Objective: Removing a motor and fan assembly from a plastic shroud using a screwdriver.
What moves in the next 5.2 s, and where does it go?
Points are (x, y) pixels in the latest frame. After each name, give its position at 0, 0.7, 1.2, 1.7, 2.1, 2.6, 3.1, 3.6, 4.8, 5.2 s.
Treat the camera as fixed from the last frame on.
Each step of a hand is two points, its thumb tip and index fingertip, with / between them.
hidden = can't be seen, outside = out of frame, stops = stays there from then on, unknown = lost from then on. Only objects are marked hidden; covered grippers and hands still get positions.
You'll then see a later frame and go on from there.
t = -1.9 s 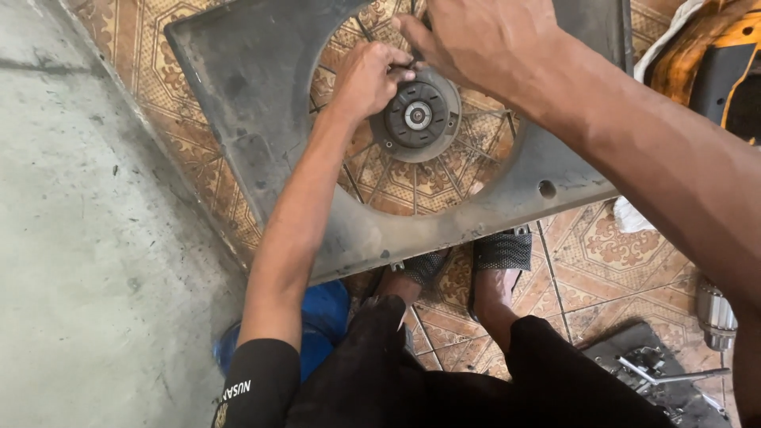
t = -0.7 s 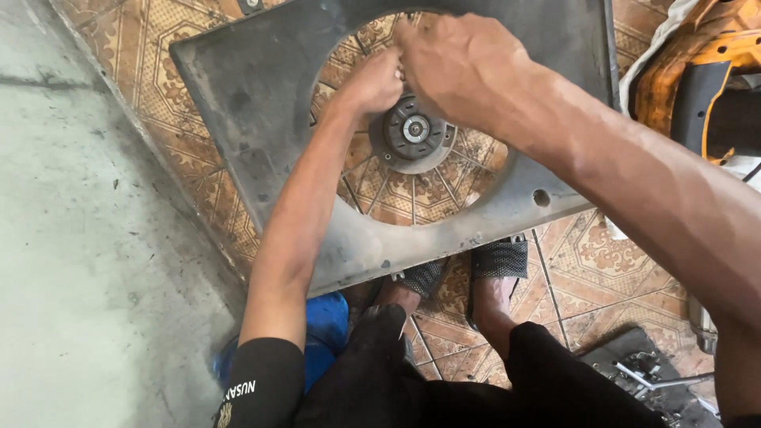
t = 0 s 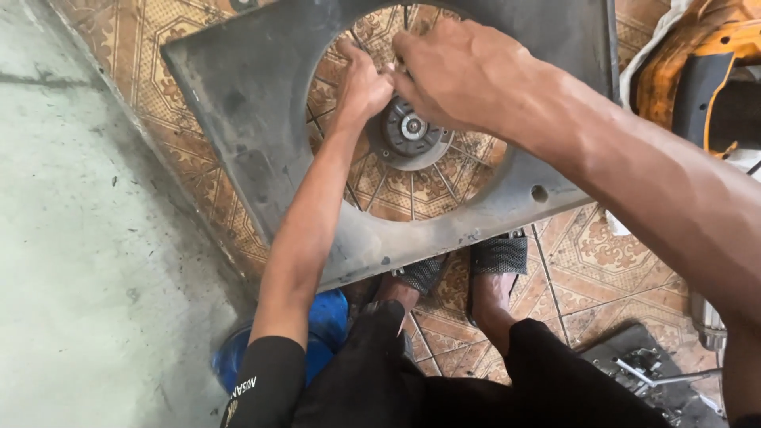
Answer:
left hand: (385, 71)/(344, 45) (385, 81)/(359, 64) (389, 84)/(354, 62) (384, 81)/(348, 55) (375, 76)/(364, 62) (402, 86)/(410, 86) (406, 81)/(415, 67) (409, 83)/(408, 66) (378, 86)/(403, 79) (389, 77)/(405, 47)
right hand: (407, 75)/(424, 59) (403, 91)/(408, 66) (410, 111)/(401, 67) (417, 97)/(393, 62) (424, 78)/(402, 49) (409, 74)/(406, 33) (408, 38)/outside (418, 59)/(384, 12) (398, 66)/(398, 30) (425, 70)/(404, 52)

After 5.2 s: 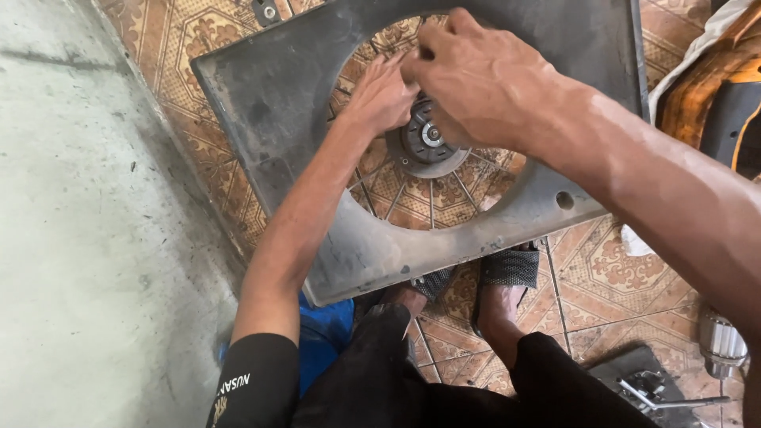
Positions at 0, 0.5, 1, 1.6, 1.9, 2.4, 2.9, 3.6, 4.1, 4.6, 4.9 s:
black-handled screwdriver: hidden hidden hidden hidden hidden (608, 150) (594, 272) (569, 238) (567, 236) (561, 232) (561, 235)
left hand: (404, 95)/(421, 67) (410, 92)/(416, 68) (405, 111)/(430, 85) (403, 112)/(429, 102) (406, 114)/(427, 98) (447, 128)/(454, 120) (456, 313)/(448, 311) (441, 293)/(446, 292) (407, 178)/(373, 92) (420, 178)/(405, 90) (419, 180)/(406, 94)
right hand: (445, 89)/(425, 71) (428, 75)/(442, 52) (445, 89)/(431, 43) (453, 103)/(439, 70) (440, 86)/(432, 55) (672, 181)/(672, 121) (592, 280)/(595, 286) (559, 256)/(581, 249) (559, 258)/(574, 250) stops

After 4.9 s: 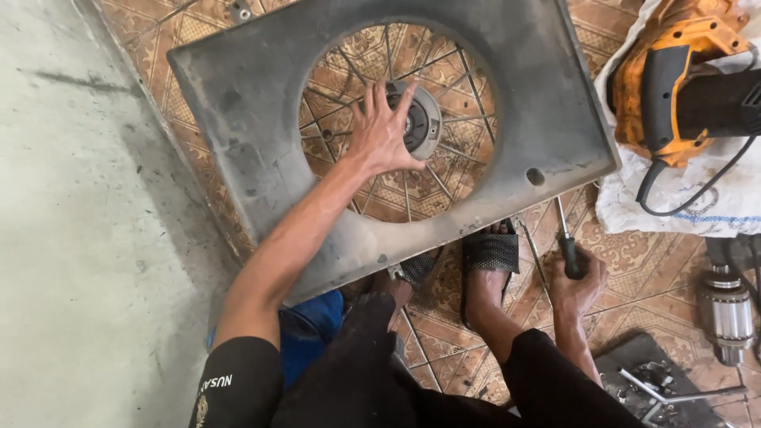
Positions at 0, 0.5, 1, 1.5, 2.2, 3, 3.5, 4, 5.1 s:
gray plastic fan shroud: (397, 122) (418, 93) outside outside outside outside outside (383, 6) (387, 70)
round fan motor: (414, 124) (414, 124) (414, 124) (414, 124) (414, 124) (482, 197) (506, 163) stops
black-handled screwdriver: (565, 239) (572, 246) (579, 253) (582, 259) (565, 245) stops
left hand: (426, 166)/(419, 76) (429, 150)/(423, 50) (398, 17)/outside (385, 21)/outside (459, 116)/(479, 80) (428, 206)/(460, 200) (373, 114)/(356, 74) (366, 138)/(354, 115) (459, 229)/(439, 224)
right hand: (560, 262)/(574, 251) (563, 266)/(579, 256) (571, 285)/(588, 279) (570, 287)/(589, 279) (595, 277)/(612, 275) (733, 238)/(737, 244) (468, 248)/(481, 219) (497, 231)/(505, 203) (434, 131)/(440, 127)

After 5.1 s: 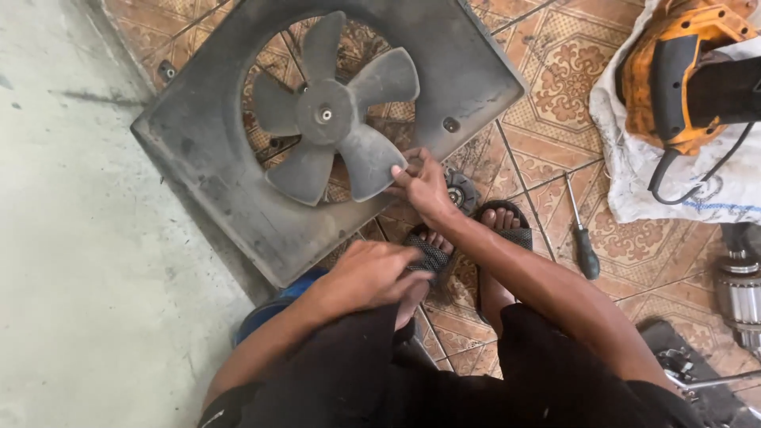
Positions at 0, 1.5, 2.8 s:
round fan motor: (457, 195) (533, 202) outside
gray five-blade fan: (326, 114) (324, 137) (324, 137)
left hand: (425, 275)/(410, 268) (294, 213)/(316, 230) outside
right hand: (396, 163)/(403, 154) (501, 225)/(550, 173) (659, 381)/(709, 352)

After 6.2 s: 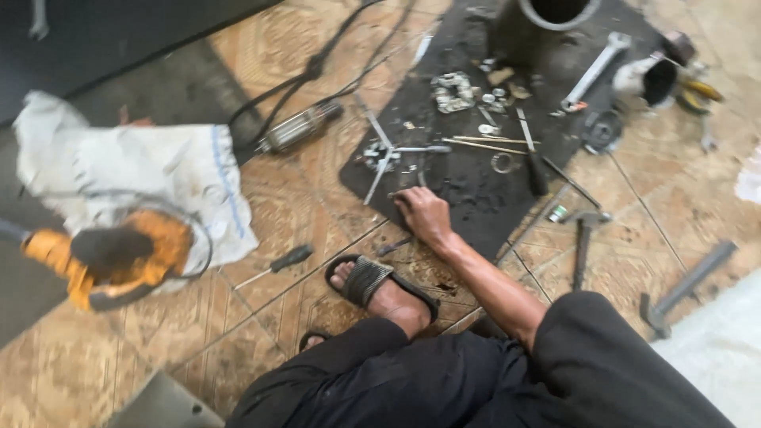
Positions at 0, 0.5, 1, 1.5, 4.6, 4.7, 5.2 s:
round fan motor: hidden hidden outside outside (266, 315) (272, 318) (287, 336)
right hand: (398, 203)/(399, 198) (402, 195)/(396, 191) (366, 199)/(361, 194) (281, 317)/(281, 306) (271, 408)/(232, 295) (276, 411)/(228, 297) (299, 402)/(248, 300)

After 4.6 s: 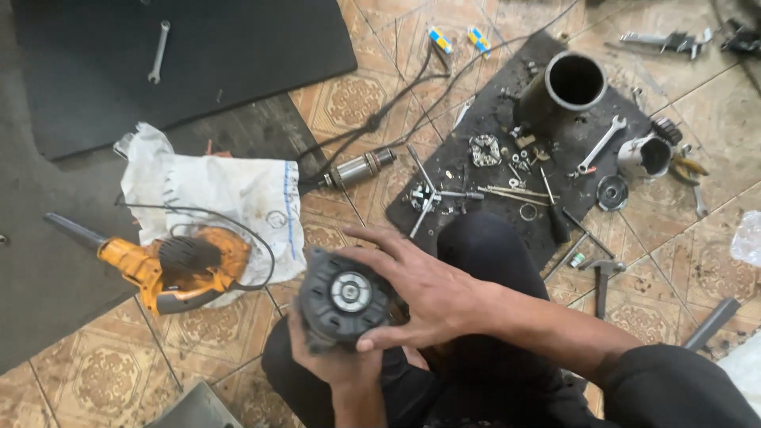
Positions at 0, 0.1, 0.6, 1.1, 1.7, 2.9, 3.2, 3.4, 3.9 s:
round fan motor: (346, 297) (351, 300) (367, 311) (381, 313) (399, 311) (409, 296) (417, 288) (416, 290) (407, 305)
left hand: outside/(350, 392) (333, 404)/(348, 361) (325, 316)/(339, 270) (335, 312)/(354, 280) (350, 293)/(369, 297) (367, 314)/(376, 306) (377, 310)/(389, 302) (375, 313)/(391, 314) (373, 324)/(367, 312)
right hand: (365, 349)/(342, 249) (366, 358)/(337, 253) (378, 368)/(344, 267) (386, 360)/(353, 276) (401, 345)/(366, 284) (431, 319)/(375, 280) (435, 309)/(385, 266) (437, 310)/(387, 266) (427, 330)/(375, 288)

